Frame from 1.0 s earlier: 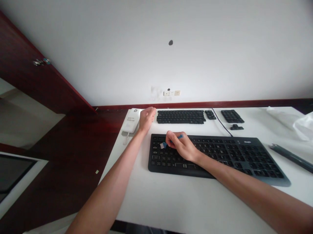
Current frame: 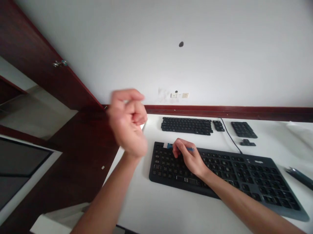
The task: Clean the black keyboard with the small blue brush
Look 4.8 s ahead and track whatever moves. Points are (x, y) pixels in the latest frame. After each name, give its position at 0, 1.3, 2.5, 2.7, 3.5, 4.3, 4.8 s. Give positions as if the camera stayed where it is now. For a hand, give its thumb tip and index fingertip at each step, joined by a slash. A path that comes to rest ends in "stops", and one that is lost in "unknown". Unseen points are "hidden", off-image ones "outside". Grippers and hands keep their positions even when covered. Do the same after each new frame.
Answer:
small blue brush: (179, 148) (175, 144) (175, 145) (169, 150) (167, 161) stops
left hand: (126, 110)/(146, 114) (156, 122)/(152, 132) (157, 123)/(151, 128) (157, 123)/(151, 128) (159, 123)/(153, 129) stops
right hand: (178, 140)/(177, 154) (172, 141)/(168, 139) (169, 145)/(166, 144) (166, 150)/(165, 157) (162, 160)/(163, 167) (160, 165)/(160, 167) (163, 164)/(161, 168)

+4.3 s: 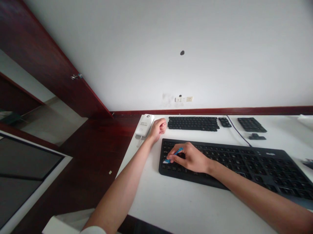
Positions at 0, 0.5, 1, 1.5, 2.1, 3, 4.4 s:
small blue brush: (174, 155) (175, 155) (175, 155) (175, 145) (174, 149) stops
right hand: (169, 155)/(169, 159) (171, 155)/(169, 160) (170, 155)/(170, 160) (175, 144)/(169, 148) (173, 149)/(170, 154) (173, 149)/(173, 157) (173, 147)/(173, 156)

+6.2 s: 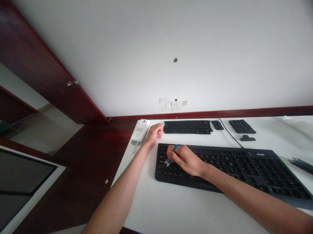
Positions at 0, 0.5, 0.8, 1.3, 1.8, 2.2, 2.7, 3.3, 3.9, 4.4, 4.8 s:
right hand: (170, 152)/(173, 161) (170, 153)/(173, 162) (170, 152)/(173, 162) (168, 150)/(172, 162) (169, 151)/(172, 161) (168, 151)/(171, 161) (168, 150)/(171, 161) (168, 151)/(171, 161) (165, 156)/(164, 157) (167, 151)/(163, 152) (167, 150)/(162, 151)

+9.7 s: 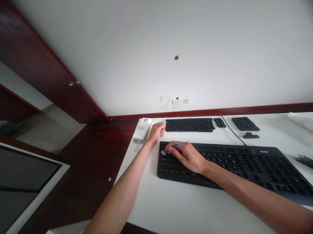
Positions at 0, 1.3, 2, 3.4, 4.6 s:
small blue brush: (170, 149) (171, 148) (170, 149) (170, 146) (172, 143)
right hand: (170, 147)/(166, 151) (170, 146)/(169, 153) (170, 147)/(168, 154) (170, 146)/(165, 148) (171, 143)/(165, 143)

